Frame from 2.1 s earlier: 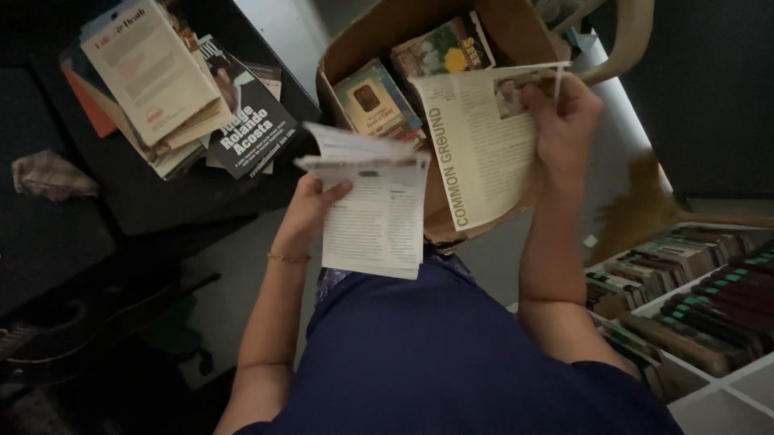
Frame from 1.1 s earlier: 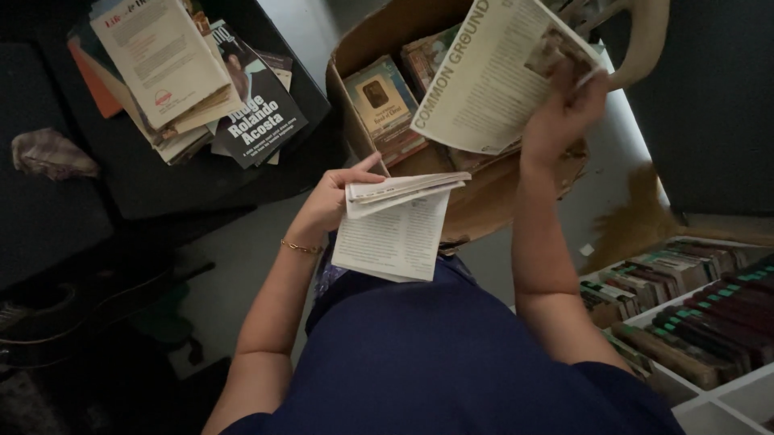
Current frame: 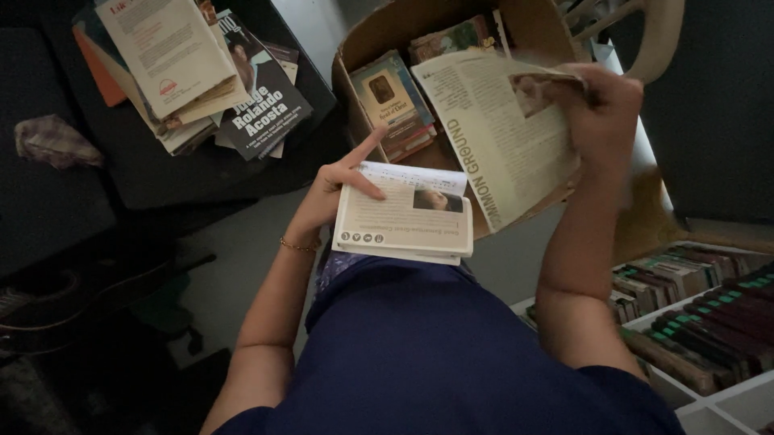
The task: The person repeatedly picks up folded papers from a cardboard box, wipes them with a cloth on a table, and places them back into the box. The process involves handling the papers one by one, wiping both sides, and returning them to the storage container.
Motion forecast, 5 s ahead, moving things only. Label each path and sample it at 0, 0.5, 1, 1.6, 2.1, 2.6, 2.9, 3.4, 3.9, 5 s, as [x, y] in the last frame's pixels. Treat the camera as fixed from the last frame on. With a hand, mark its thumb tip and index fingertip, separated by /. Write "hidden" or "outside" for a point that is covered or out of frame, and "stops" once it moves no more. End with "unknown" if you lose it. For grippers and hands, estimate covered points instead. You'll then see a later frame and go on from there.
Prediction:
bunch of white Better Families leaflets: [404, 214] [411, 180] [413, 137] [259, 181] [110, 190] [91, 164] [79, 173] [121, 173] [221, 167] [477, 119]
pale green Common Ground newsletter: [505, 133] [452, 70] [402, 56] [164, 206] hidden hidden hidden hidden hidden hidden
left hand: [376, 193]/[378, 195] [375, 168]/[375, 156] [389, 154]/[373, 137] [261, 214]/[196, 262] [97, 224]/[69, 213] [82, 197]/[53, 195] [99, 188]/[96, 194] [121, 190]/[120, 194] [152, 208]/[150, 197] [435, 82]/[439, 62]
right hand: [549, 79]/[558, 65] [485, 88]/[481, 74] [469, 178]/[463, 126] [326, 184]/[336, 140] [141, 157]/[134, 156] [131, 140]/[125, 128] [99, 173]/[90, 164] [163, 163]/[173, 171] [280, 180]/[284, 165] [525, 119]/[520, 116]

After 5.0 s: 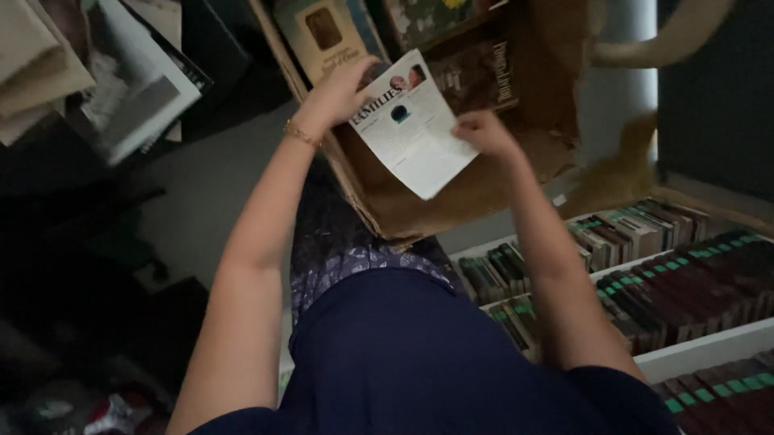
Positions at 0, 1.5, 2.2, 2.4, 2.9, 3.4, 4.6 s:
bunch of white Better Families leaflets: [411, 127] [406, 72] [428, 159] [410, 156] [412, 154] [388, 160] hidden
left hand: [371, 91]/[379, 67] [397, 62]/[382, 77] [369, 107]/[381, 89] [370, 104]/[384, 88] [383, 116]/[393, 102] [297, 165]/[319, 157] outside
right hand: [458, 134]/[454, 127] [409, 71]/[410, 70] [450, 158]/[452, 155] [428, 157]/[433, 156] [438, 157]/[446, 159] [267, 159]/[259, 134] outside

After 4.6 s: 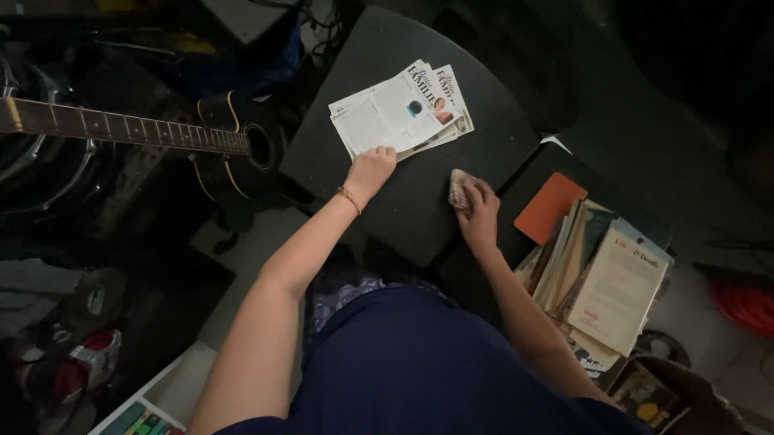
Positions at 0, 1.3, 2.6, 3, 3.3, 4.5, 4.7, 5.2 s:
plaid cloth: [461, 190] [419, 210] [370, 183] [439, 174] [473, 171] [423, 214] [506, 152] [545, 178]
white Better Families leaflet: [389, 115] [429, 189] [426, 193] [403, 202] [407, 200] [420, 219] [418, 209] [408, 204]
left hand: [388, 154]/[386, 156] [410, 237]/[417, 228] [380, 199]/[378, 208] [374, 204]/[372, 212] [381, 203]/[381, 198] [395, 241]/[404, 233] [401, 242]/[411, 230] [404, 225]/[413, 198]
right hand: [457, 209]/[462, 184] [427, 203]/[419, 187] [383, 181]/[378, 173] [425, 180]/[420, 174] [488, 168]/[484, 164] [431, 217]/[426, 197] [507, 153]/[510, 133] [540, 179]/[556, 157]

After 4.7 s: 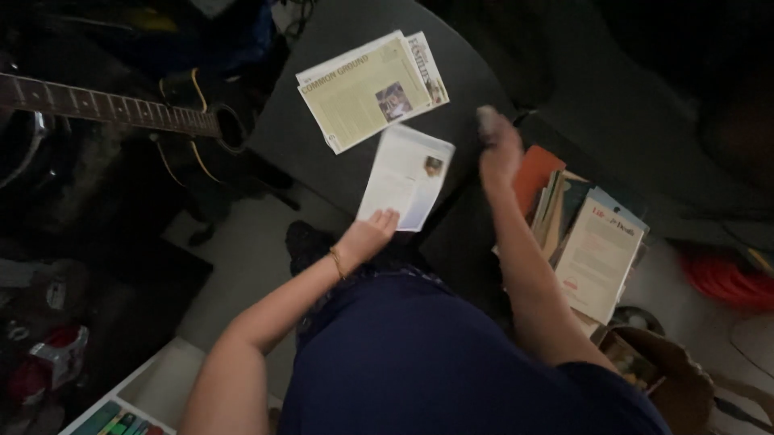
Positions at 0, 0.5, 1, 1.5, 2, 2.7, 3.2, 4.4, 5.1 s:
plaid cloth: [489, 124] [527, 149] [440, 132] [426, 156] [461, 185] [441, 178] [457, 197] stops
white Better Families leaflet: [406, 179] [395, 177] [400, 193] [395, 191] [403, 199] [373, 227] [527, 420] [490, 390] [546, 429]
left hand: [389, 223]/[399, 210] [391, 206]/[399, 178] [422, 213]/[406, 187] [390, 242]/[376, 192] [407, 241]/[413, 207] [358, 261]/[354, 232] [484, 426]/[496, 401] outside outside
right hand: [490, 126]/[491, 106] [522, 150]/[537, 126] [433, 138]/[443, 111] [424, 167]/[424, 144] [461, 193]/[466, 171] [440, 230]/[433, 203] [542, 431]/[550, 432] [510, 395]/[507, 395] [584, 429]/[580, 426]

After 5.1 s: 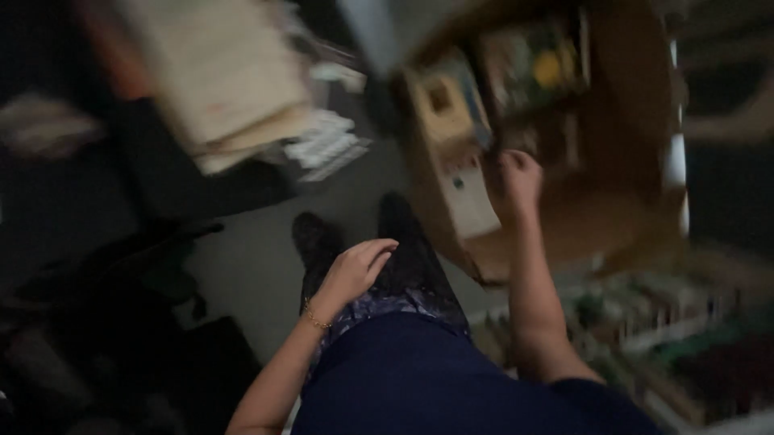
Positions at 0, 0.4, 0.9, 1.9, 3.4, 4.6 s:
plaid cloth: [46, 126] [46, 126] [116, 66] [54, 191] [10, 48] outside
pale green Common Ground newsletter: outside outside outside [168, 126] [170, 74] [144, 76]
left hand: [386, 254]/[393, 242] [108, 191]/[110, 181] [81, 140]/[63, 134] [187, 203]/[176, 181] [94, 142]/[88, 141] [45, 203]/[41, 199]
right hand: [504, 155]/[508, 153] [204, 46]/[181, 15] [137, 87]/[111, 44] [50, 181]/[30, 176] [80, 62]/[38, 23] outside

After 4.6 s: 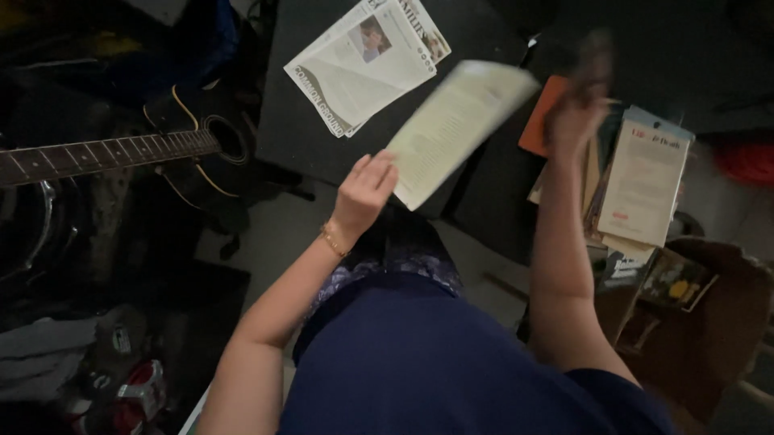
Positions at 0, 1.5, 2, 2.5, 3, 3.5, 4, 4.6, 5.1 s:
plaid cloth: [590, 70] [523, 136] [374, 161] [452, 154] [501, 132] [446, 153] stops
white Better Families leaflet: hidden hidden hidden hidden hidden hidden [562, 317] [480, 293] [552, 325]
pale green Common Ground newsletter: [457, 130] [417, 156] [420, 181] [408, 188] [416, 195] [507, 229] [586, 347] [564, 364] [558, 369]
left hand: [391, 172]/[392, 168] [427, 166]/[437, 138] [379, 205]/[375, 166] [400, 228]/[418, 191] [395, 213]/[409, 201] [483, 252]/[490, 224] [556, 348]/[566, 341] [547, 364]/[548, 362] [541, 353]/[551, 335]
right hand: [575, 98]/[584, 76] [516, 154]/[534, 126] [395, 174]/[394, 142] [459, 174]/[468, 148] [503, 145]/[511, 128] [554, 255]/[524, 231] [565, 336]/[561, 332] [492, 314]/[489, 319] [560, 356]/[559, 353]

